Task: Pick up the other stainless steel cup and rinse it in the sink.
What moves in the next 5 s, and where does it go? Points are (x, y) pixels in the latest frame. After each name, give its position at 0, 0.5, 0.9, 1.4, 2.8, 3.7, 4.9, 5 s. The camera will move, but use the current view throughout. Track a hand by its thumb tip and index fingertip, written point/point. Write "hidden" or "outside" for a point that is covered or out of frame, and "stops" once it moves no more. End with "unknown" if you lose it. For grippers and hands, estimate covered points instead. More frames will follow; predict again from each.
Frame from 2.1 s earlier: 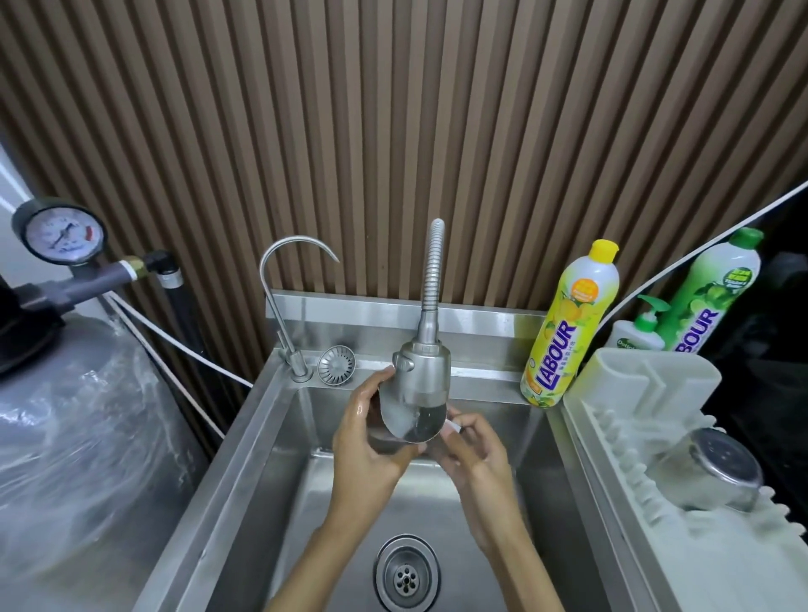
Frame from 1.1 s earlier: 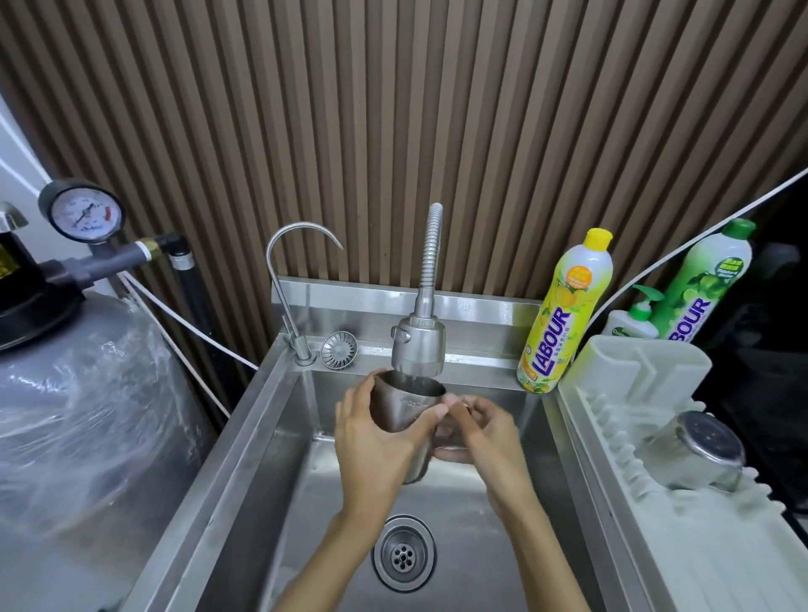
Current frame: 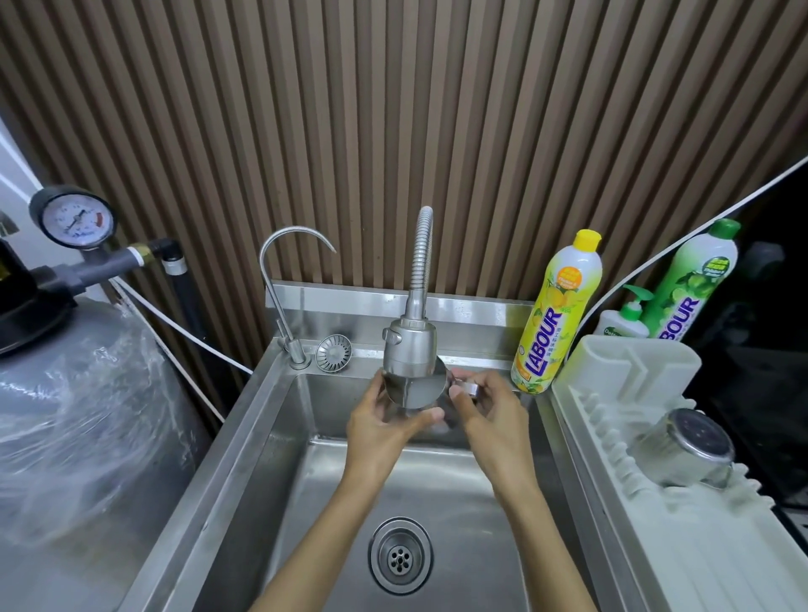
stainless steel cup with handle: (419, 396) (404, 425) (412, 390) (422, 432) (395, 419) (398, 431) (420, 406) (406, 390)
left hand: (450, 418)/(418, 371) (445, 410)/(403, 379) (442, 413)/(401, 352) (431, 417)/(415, 403) (432, 417)/(372, 370) (432, 413)/(385, 385) (444, 418)/(411, 372) (438, 410)/(395, 349)
right hand: (454, 385)/(451, 384) (443, 399)/(437, 411) (443, 389)/(442, 392) (440, 391)/(452, 407) (430, 410)/(429, 424) (433, 400)/(435, 417) (449, 382)/(452, 387) (439, 383)/(443, 388)

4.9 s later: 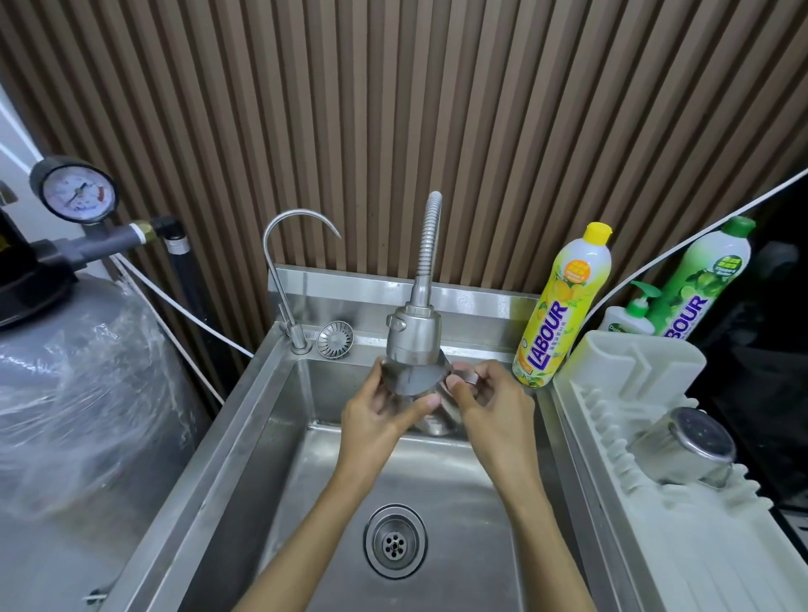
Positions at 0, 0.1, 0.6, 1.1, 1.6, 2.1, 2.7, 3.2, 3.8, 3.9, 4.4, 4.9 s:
stainless steel cup with handle: (422, 395) (408, 378) (401, 416) (399, 374) (419, 411) (413, 411) (409, 423) (407, 390) (410, 377) (410, 386) (420, 391) (399, 412)
left hand: (446, 408)/(413, 360) (440, 399)/(398, 337) (435, 393)/(397, 375) (433, 398)/(399, 330) (424, 406)/(412, 386) (419, 456)/(408, 448) (432, 447)/(423, 423) (433, 412)/(386, 349) (434, 401)/(396, 336) (430, 409)/(398, 344) (444, 417)/(416, 380) (442, 413)/(380, 362)
right hand: (451, 372)/(455, 377) (441, 373)/(445, 378) (436, 383)/(439, 404) (430, 379)/(441, 390) (433, 375)/(447, 389) (399, 415)/(400, 400) (435, 418)/(444, 420) (442, 395)/(448, 404) (437, 382)/(453, 396) (435, 394)/(443, 405) (449, 376)/(452, 379) (436, 389)/(439, 403)

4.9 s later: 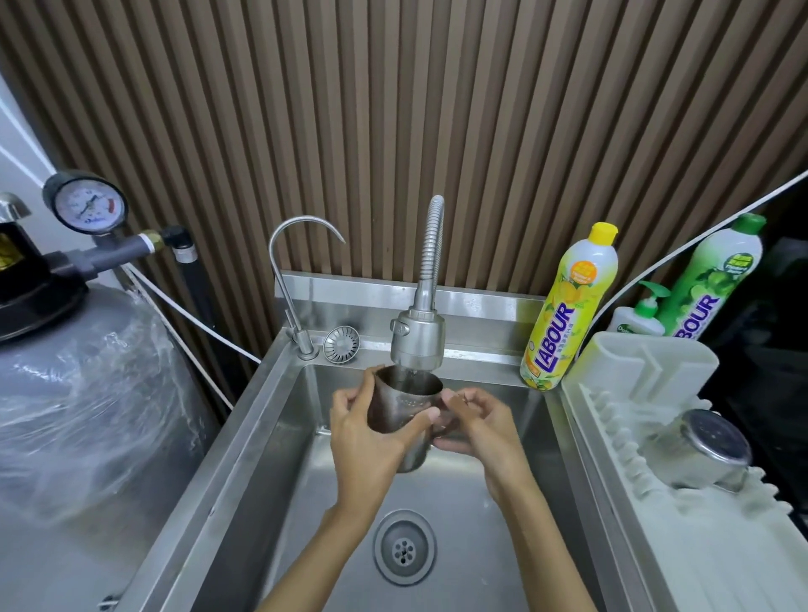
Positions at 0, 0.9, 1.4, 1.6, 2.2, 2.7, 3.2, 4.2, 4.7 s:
stainless steel cup with handle: (405, 415) (420, 423) (408, 381) (405, 408) (405, 387) (419, 375) (425, 420) (425, 395) (404, 415)
left hand: (448, 416)/(386, 366) (443, 402)/(416, 386) (439, 404)/(402, 335) (452, 412)/(396, 366) (446, 405)/(386, 336) (443, 402)/(404, 332) (450, 403)/(418, 391) (453, 415)/(425, 379) (447, 404)/(391, 367)
right hand: (443, 392)/(445, 406) (450, 377)/(458, 395) (437, 387)/(439, 399) (442, 385)/(446, 397) (442, 387)/(437, 398) (450, 379)/(460, 387) (454, 377)/(466, 388) (454, 374)/(461, 375) (440, 394)/(444, 412)

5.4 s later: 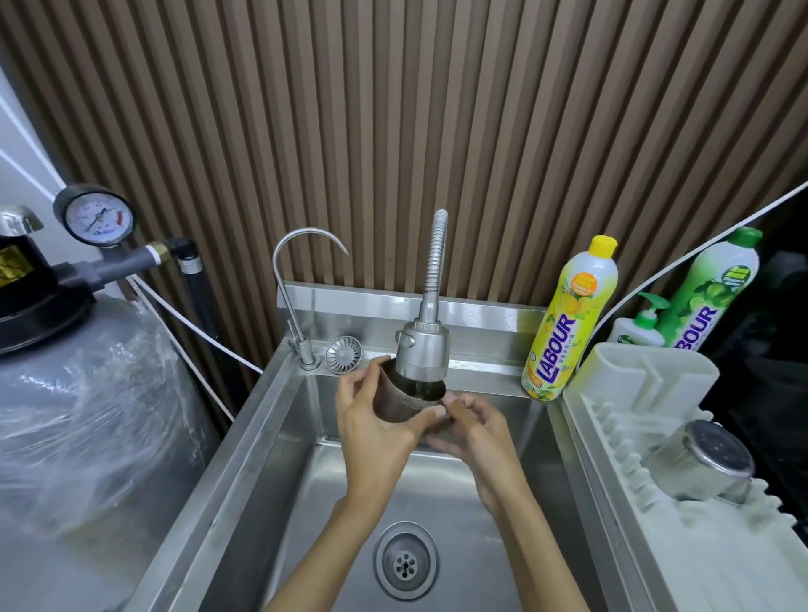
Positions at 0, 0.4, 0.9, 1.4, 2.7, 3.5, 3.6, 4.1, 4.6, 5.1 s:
stainless steel cup with handle: (407, 397) (427, 392) (409, 418) (419, 386) (412, 425) (402, 425) (422, 429) (400, 379) (409, 401) (413, 391)
left hand: (446, 407)/(403, 357) (457, 417)/(432, 372) (458, 406)/(399, 376) (451, 408)/(411, 345) (457, 406)/(411, 380) (446, 404)/(403, 381) (445, 415)/(419, 392) (435, 402)/(398, 338) (408, 437)/(410, 437) (407, 440)/(412, 432)
right hand: (442, 394)/(443, 407) (460, 385)/(465, 388) (449, 399)/(453, 415) (453, 389)/(467, 396) (449, 387)/(456, 407) (441, 396)/(451, 415) (451, 390)/(467, 412) (437, 386)/(438, 398) (414, 398)/(405, 384) (415, 403)/(402, 395)

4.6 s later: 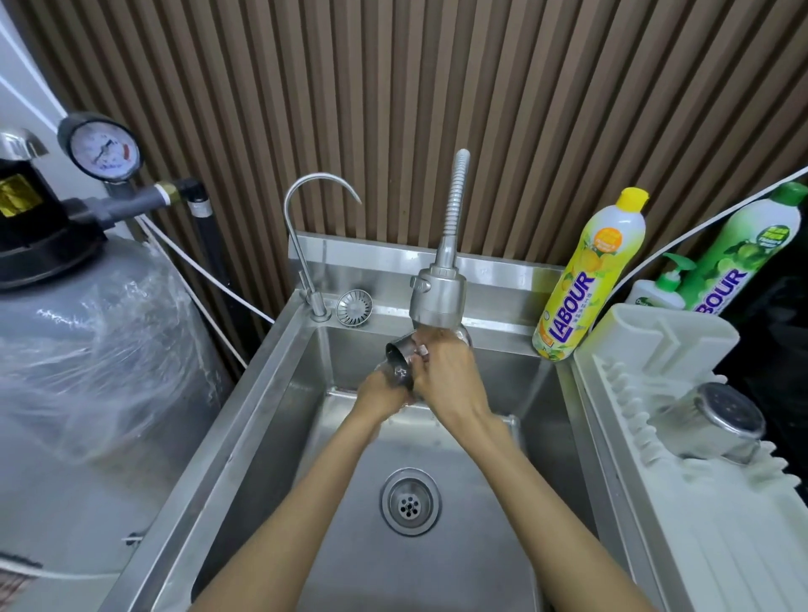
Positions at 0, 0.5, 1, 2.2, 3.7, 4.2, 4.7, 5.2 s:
stainless steel cup with handle: (419, 353) (424, 344) (433, 362) (428, 375) (431, 377) (426, 343) (442, 355) (422, 372)
left hand: (417, 388)/(419, 389) (416, 392)/(422, 383) (459, 388)/(421, 332) (465, 374)/(417, 336) (465, 364)/(420, 338) (455, 367)/(409, 303) (471, 367)/(440, 340) (463, 362)/(411, 323)
right hand: (425, 349)/(416, 336) (426, 355)/(413, 347) (466, 364)/(476, 372) (465, 346)/(465, 359) (464, 343)/(471, 358) (458, 344)/(466, 353) (475, 332)/(486, 340) (460, 353)/(459, 368)

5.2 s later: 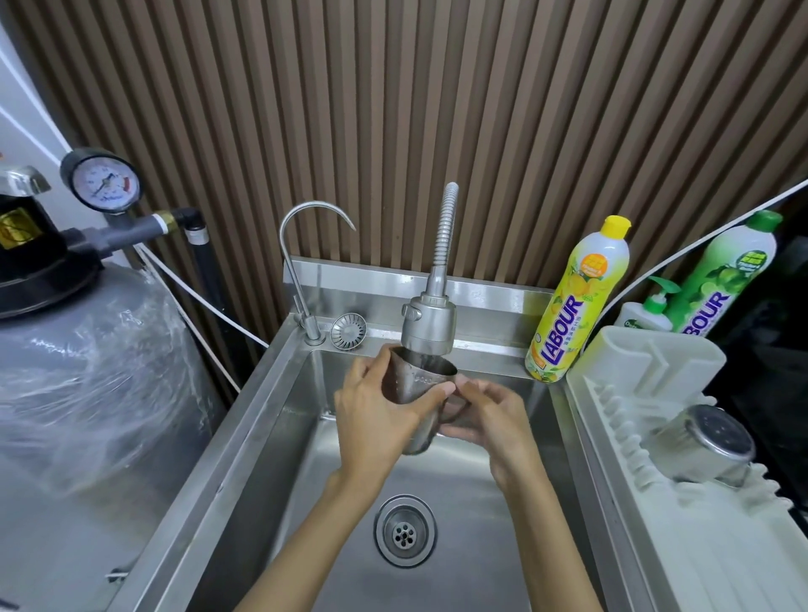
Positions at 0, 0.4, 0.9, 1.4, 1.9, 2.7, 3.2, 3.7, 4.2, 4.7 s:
stainless steel cup with handle: (415, 396) (426, 363) (430, 409) (414, 375) (437, 380) (431, 375) (410, 395) (416, 355) (435, 396) (407, 366)
left hand: (455, 387)/(404, 347) (460, 382)/(422, 334) (447, 401)/(413, 385) (449, 393)/(399, 328) (462, 389)/(431, 357) (464, 393)/(424, 357) (449, 379)/(386, 339) (447, 383)/(415, 317) (458, 394)/(431, 368) (449, 381)/(407, 321)
right hand: (453, 377)/(452, 392) (463, 355)/(467, 355) (454, 374)/(469, 393) (441, 385)/(446, 395) (466, 353)/(478, 365) (470, 367)/(475, 369) (452, 372)/(454, 387) (447, 365)/(454, 377) (457, 361)/(474, 379) (440, 369)/(443, 382)

